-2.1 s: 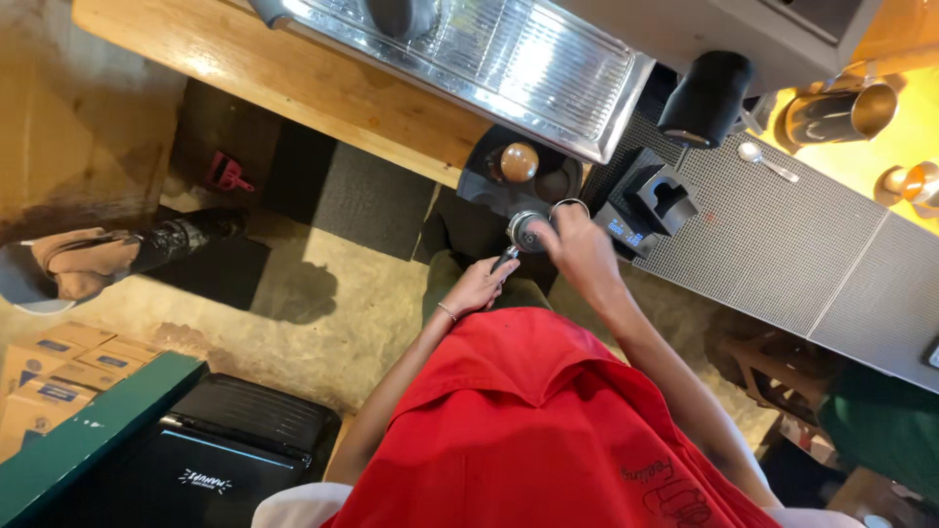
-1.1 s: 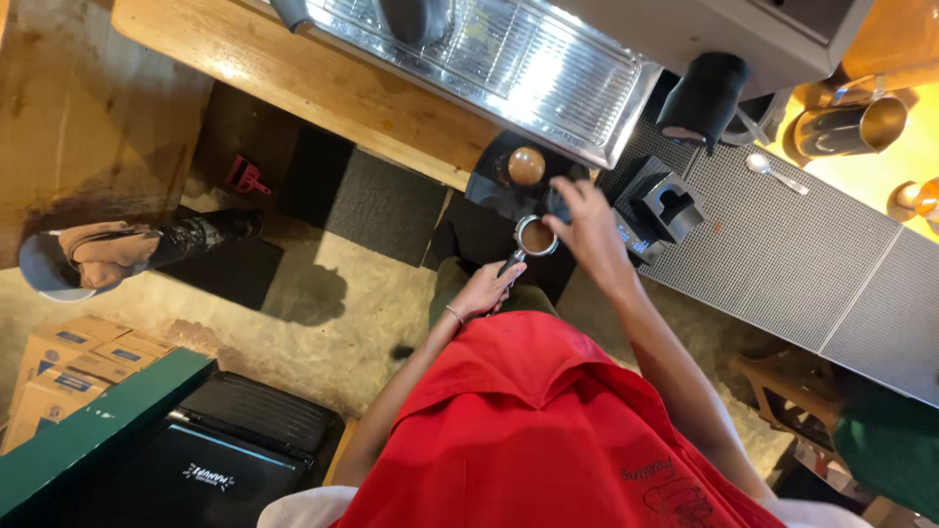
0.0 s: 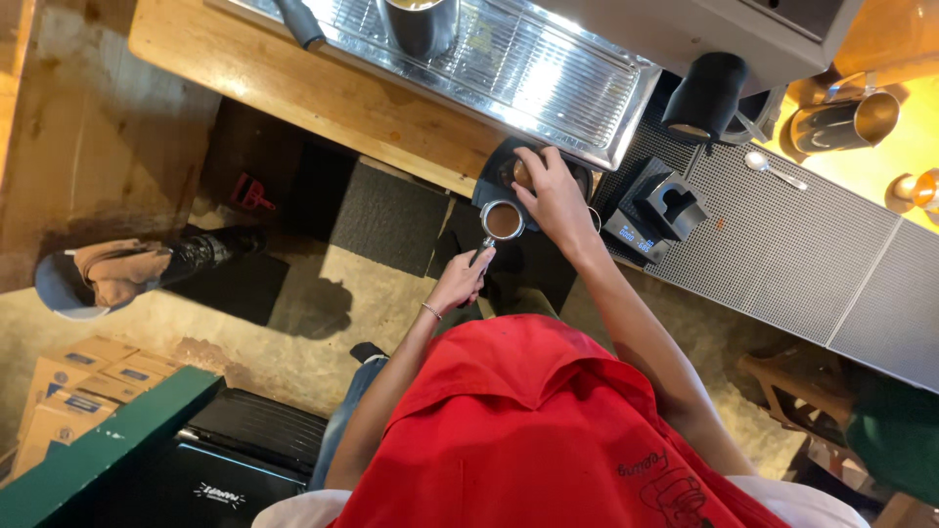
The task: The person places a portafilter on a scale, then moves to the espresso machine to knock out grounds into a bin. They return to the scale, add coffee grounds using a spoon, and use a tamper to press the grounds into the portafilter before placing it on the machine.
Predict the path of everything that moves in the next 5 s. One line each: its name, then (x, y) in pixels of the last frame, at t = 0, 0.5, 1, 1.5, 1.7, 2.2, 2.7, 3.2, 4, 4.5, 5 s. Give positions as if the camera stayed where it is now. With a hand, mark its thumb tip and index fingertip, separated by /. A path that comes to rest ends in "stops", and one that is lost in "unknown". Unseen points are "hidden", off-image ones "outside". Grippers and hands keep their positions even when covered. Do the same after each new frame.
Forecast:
portafilter with black handle and coffee grounds: (491, 241) (488, 240) (487, 239) (488, 240) (486, 241) (482, 244) (482, 246) (483, 240) (485, 238) (469, 261) (466, 264)
tamper with wooden handle: (525, 173) (507, 217) (501, 218) (502, 213) (501, 212) (497, 213) (498, 216) (498, 215) (528, 170) stops
left hand: (492, 251)/(484, 274) (493, 251)/(485, 272) (492, 250)/(484, 273) (490, 248)/(484, 271) (490, 247)/(483, 269) (490, 248)/(483, 268) (490, 249)/(483, 271) (492, 249)/(485, 273) (483, 251)/(473, 273) (471, 273)/(453, 294) (455, 279)/(438, 298)
right hand: (516, 190)/(517, 150) (506, 234)/(506, 196) (498, 238)/(498, 200) (481, 211)/(512, 203) (485, 211)/(506, 208) (485, 210)/(496, 217) (485, 210)/(499, 216) (485, 226)/(506, 206) (518, 183)/(522, 148) (470, 204)/(477, 217) (477, 290)/(461, 241)

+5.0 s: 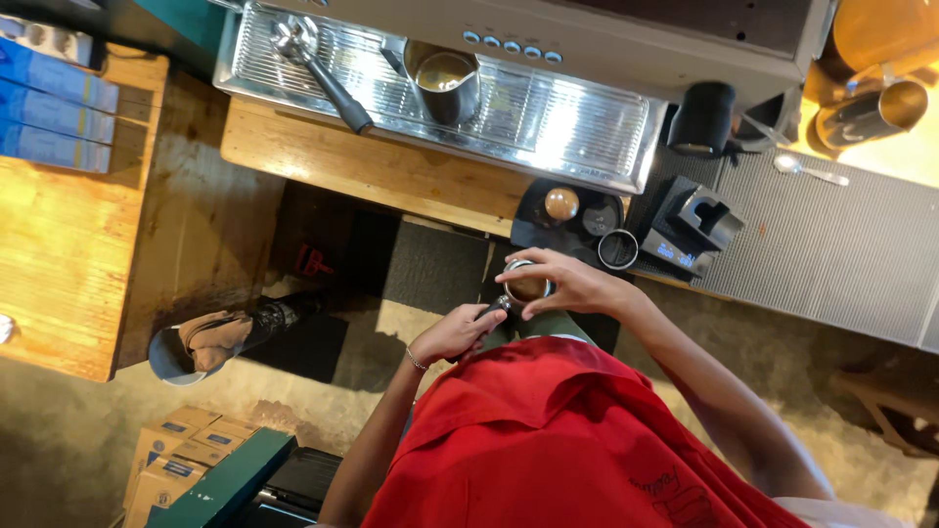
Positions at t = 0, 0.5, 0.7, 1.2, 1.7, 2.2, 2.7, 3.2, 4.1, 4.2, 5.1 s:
portafilter with black handle and coffee grounds: (509, 298) (511, 264) (522, 242) (505, 186) (487, 106) (445, 90) (426, 73) (454, 95) (462, 102) stops
left hand: (501, 313)/(487, 333) (497, 270)/(499, 308) (505, 252)/(514, 289) (469, 183)/(492, 210) (389, 122)/(428, 159) (390, 141)/(429, 174) (394, 143)/(433, 174) (416, 142)/(451, 172) (389, 92)/(416, 96) (382, 81)/(400, 79) (434, 90)/(379, 33)
right hand: (522, 319)/(502, 277) (553, 264)/(546, 259) (516, 271)/(506, 258) (490, 205)/(481, 194) (479, 117)/(467, 118) (468, 59)/(460, 55) (457, 51)/(472, 37) (499, 63)/(459, 66) (468, 99)/(473, 114) (472, 92)/(473, 107) (485, 43)/(473, 80)

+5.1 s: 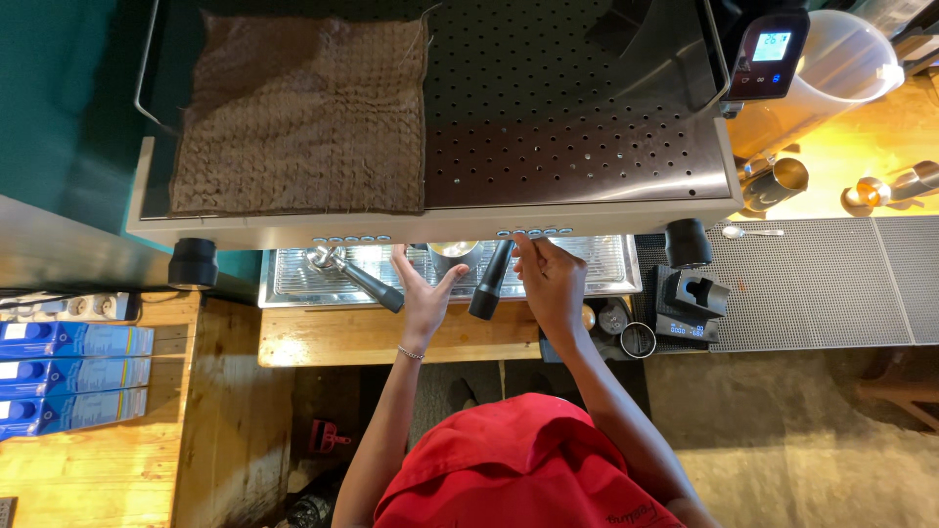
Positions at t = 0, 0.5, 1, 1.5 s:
steel pitcher with espresso: (453, 254) (453, 253) (462, 251) (498, 249)
left hand: (466, 267)/(408, 237) (459, 263)/(405, 237) (467, 264)/(421, 235) (487, 276)/(450, 239)
right hand: (519, 236)/(513, 260) (523, 244)/(518, 264) (548, 266)/(548, 264) (521, 263)/(537, 232)

